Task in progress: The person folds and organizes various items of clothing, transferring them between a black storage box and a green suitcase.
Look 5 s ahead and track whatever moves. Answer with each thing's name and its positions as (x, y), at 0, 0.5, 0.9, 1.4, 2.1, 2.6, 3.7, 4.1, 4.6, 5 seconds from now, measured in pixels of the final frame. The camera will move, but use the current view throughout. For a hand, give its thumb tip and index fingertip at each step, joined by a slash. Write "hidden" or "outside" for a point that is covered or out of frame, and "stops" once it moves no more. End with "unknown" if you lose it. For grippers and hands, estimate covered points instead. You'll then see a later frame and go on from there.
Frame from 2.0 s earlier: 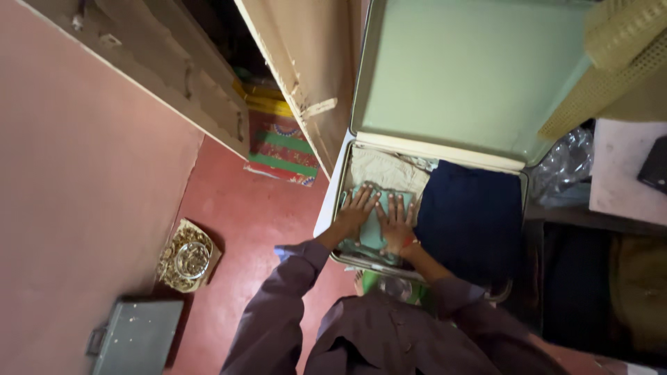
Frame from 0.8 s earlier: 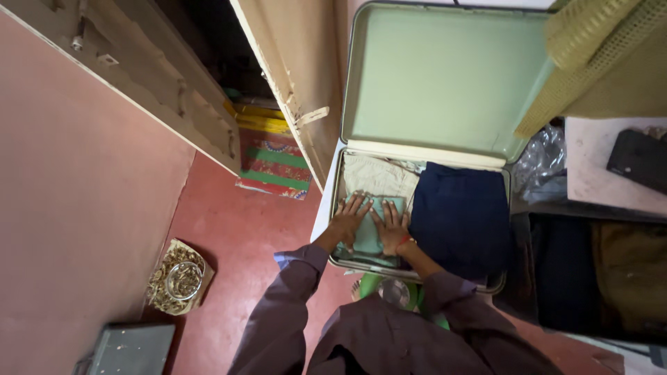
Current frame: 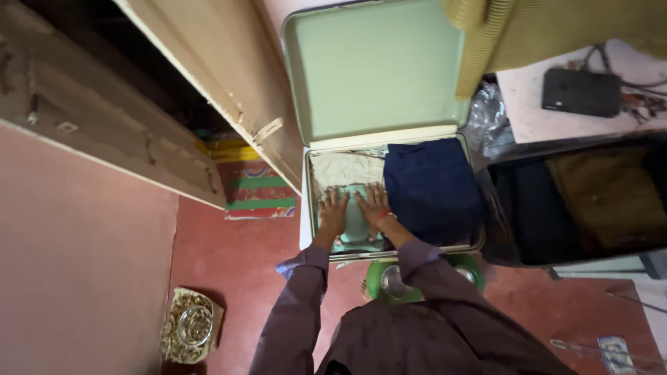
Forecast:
olive-brown folded trousers: (609, 198) (609, 198) (609, 198) (593, 195) (607, 203) outside (425, 181) (430, 181) (430, 178) (443, 174)
left hand: (339, 228)/(346, 188) (377, 204)/(374, 177) (523, 235)/(538, 230) (568, 207)/(567, 181) (621, 170)/(602, 163) outside (448, 207)/(411, 158) (411, 201)/(409, 166) (422, 188)/(424, 157) (341, 161)/(343, 150)
right hand: (373, 239)/(355, 191) (430, 234)/(428, 222) (518, 260)/(520, 260) (569, 245)/(599, 220) (579, 244)/(608, 214) (620, 239)/(617, 217) (444, 189)/(436, 171) (428, 206)/(435, 176) (436, 200)/(441, 177) (576, 186)/(562, 165)

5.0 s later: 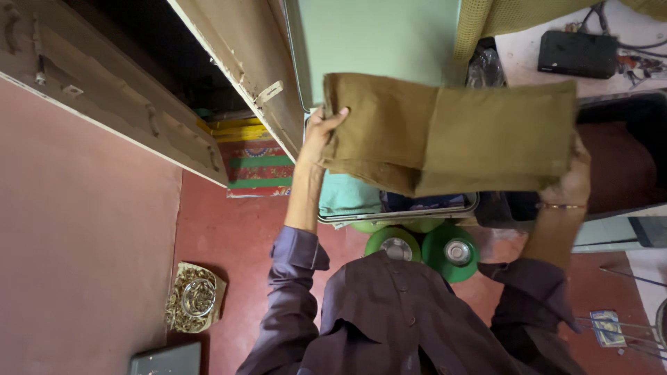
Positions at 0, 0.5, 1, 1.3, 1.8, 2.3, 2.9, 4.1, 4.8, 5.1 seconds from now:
olive-brown folded trousers: (443, 135) (420, 133) (421, 127) (396, 113) (413, 126) (417, 130) (424, 142) (440, 120) (429, 145) (432, 138)
left hand: (345, 111)/(347, 101) (343, 111)/(344, 95) (364, 123)/(362, 106) (381, 119)/(382, 94) (406, 128)/(404, 93) (395, 114)/(397, 90) (367, 127)/(366, 113) (363, 159)/(369, 151) (406, 157)/(413, 150) (432, 142)/(442, 132)
right hand: (569, 138)/(557, 118) (542, 154)/(514, 124) (475, 124)/(481, 107) (385, 156)/(404, 107) (406, 137)/(416, 106) (425, 125)/(432, 101) (461, 140)/(466, 122) (449, 156)/(458, 151) (426, 181)/(427, 180) (422, 189)/(425, 177)

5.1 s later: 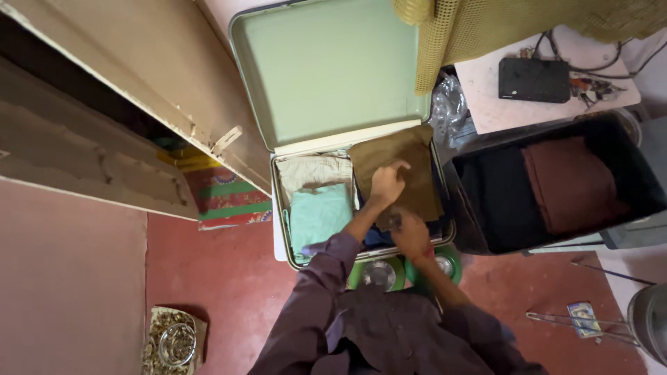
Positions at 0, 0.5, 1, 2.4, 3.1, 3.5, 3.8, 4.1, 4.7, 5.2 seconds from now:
left hand: (397, 178)/(406, 167) (407, 177)/(414, 144) (408, 173)/(414, 147) (386, 236)/(388, 185) (394, 227)/(388, 187) (460, 216)/(469, 202) (504, 216)/(515, 200) (497, 211)/(525, 195) (519, 211)/(530, 207) (499, 210)/(506, 200)
right hand: (393, 225)/(395, 211) (387, 225)/(403, 183) (388, 225)/(406, 184) (385, 228)/(400, 184) (389, 228)/(399, 191) (439, 270)/(432, 261) (476, 293)/(473, 285) (533, 320)/(528, 308) (526, 223)/(529, 212) (504, 221)/(535, 206)

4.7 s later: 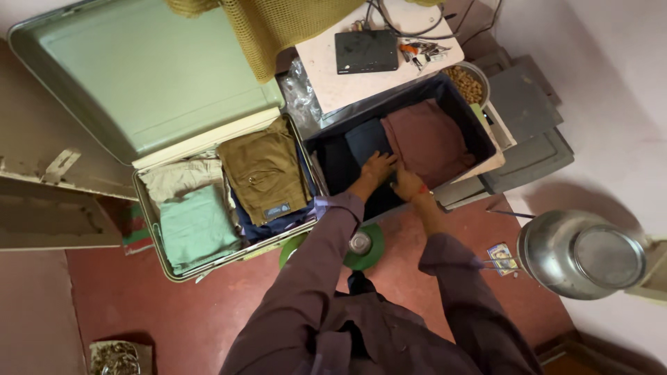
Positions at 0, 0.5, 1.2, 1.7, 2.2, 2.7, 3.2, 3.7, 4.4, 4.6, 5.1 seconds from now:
dark slate-blue folded trousers: (375, 159) (375, 166) (375, 167) (355, 158) (363, 140) (304, 155) (237, 207) (208, 193) (229, 198) (221, 188) (176, 197)
left hand: (391, 172)/(399, 165) (374, 175)/(380, 163) (355, 193)/(358, 183) (356, 159)/(363, 161) (353, 124)/(346, 119) (236, 143)/(252, 136) (229, 199)/(235, 182) (220, 194)/(238, 184) (224, 190)/(229, 177) (238, 203)/(220, 171) (218, 223)/(171, 183)
right hand: (394, 181)/(396, 171) (380, 184)/(403, 164) (383, 167)/(397, 158) (361, 178)/(360, 160) (312, 236)/(308, 233) (358, 163)/(352, 146) (252, 212)/(234, 169) (211, 230)/(224, 187) (244, 200)/(242, 177) (222, 210)/(230, 171) (213, 195)/(206, 174)

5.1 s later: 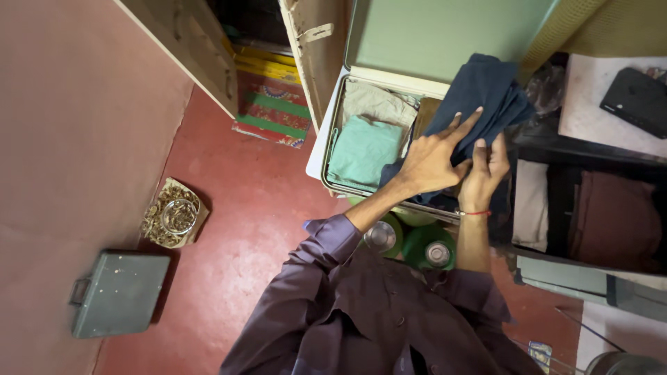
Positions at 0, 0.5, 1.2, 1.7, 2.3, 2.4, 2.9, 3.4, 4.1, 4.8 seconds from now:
dark slate-blue folded trousers: (469, 120) (459, 123) (468, 125) (458, 130) (462, 136) (459, 134) (457, 96) (449, 108) (414, 106) (386, 108)
left hand: (467, 165)/(479, 105) (429, 124)/(435, 90) (434, 116)/(425, 85) (364, 104)/(405, 115) (406, 134)/(405, 111) (406, 131)/(406, 109) (439, 135)/(440, 107) (431, 128)/(431, 118) (388, 95)/(390, 84) (377, 109)/(365, 75)
right hand: (480, 139)/(489, 117) (499, 139)/(530, 131) (527, 178)/(499, 147) (497, 168)/(502, 145) (491, 147)/(508, 134) (493, 143)/(513, 130) (447, 140)/(466, 102) (432, 135)/(434, 106) (445, 137)/(442, 123) (401, 113)/(408, 106)

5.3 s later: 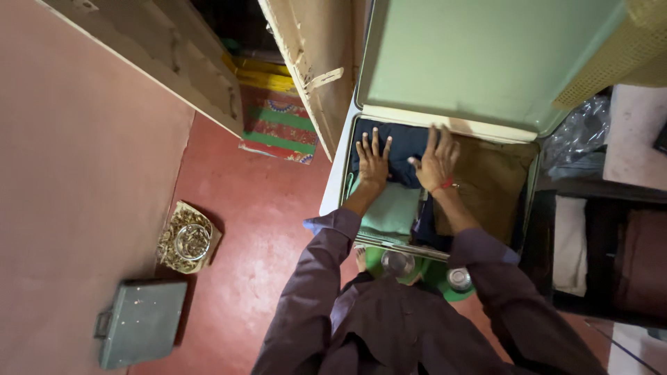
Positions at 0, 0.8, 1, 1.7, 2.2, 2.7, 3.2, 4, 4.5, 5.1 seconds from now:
left hand: (391, 174)/(389, 136) (394, 171)/(394, 135) (394, 184)/(392, 143) (392, 171)/(381, 177) (400, 183)/(409, 154) (398, 186)/(407, 157) (396, 182)/(402, 158) (394, 198)/(404, 164) (556, 307)/(585, 307) (627, 311)/(636, 293)
right hand: (408, 160)/(432, 128) (400, 174)/(417, 130) (401, 177)/(418, 135) (404, 167)/(415, 136) (396, 187)/(419, 149) (397, 189)/(411, 159) (399, 184)/(402, 162) (409, 252)/(413, 231) (554, 368)/(562, 358) (632, 331)/(650, 315)

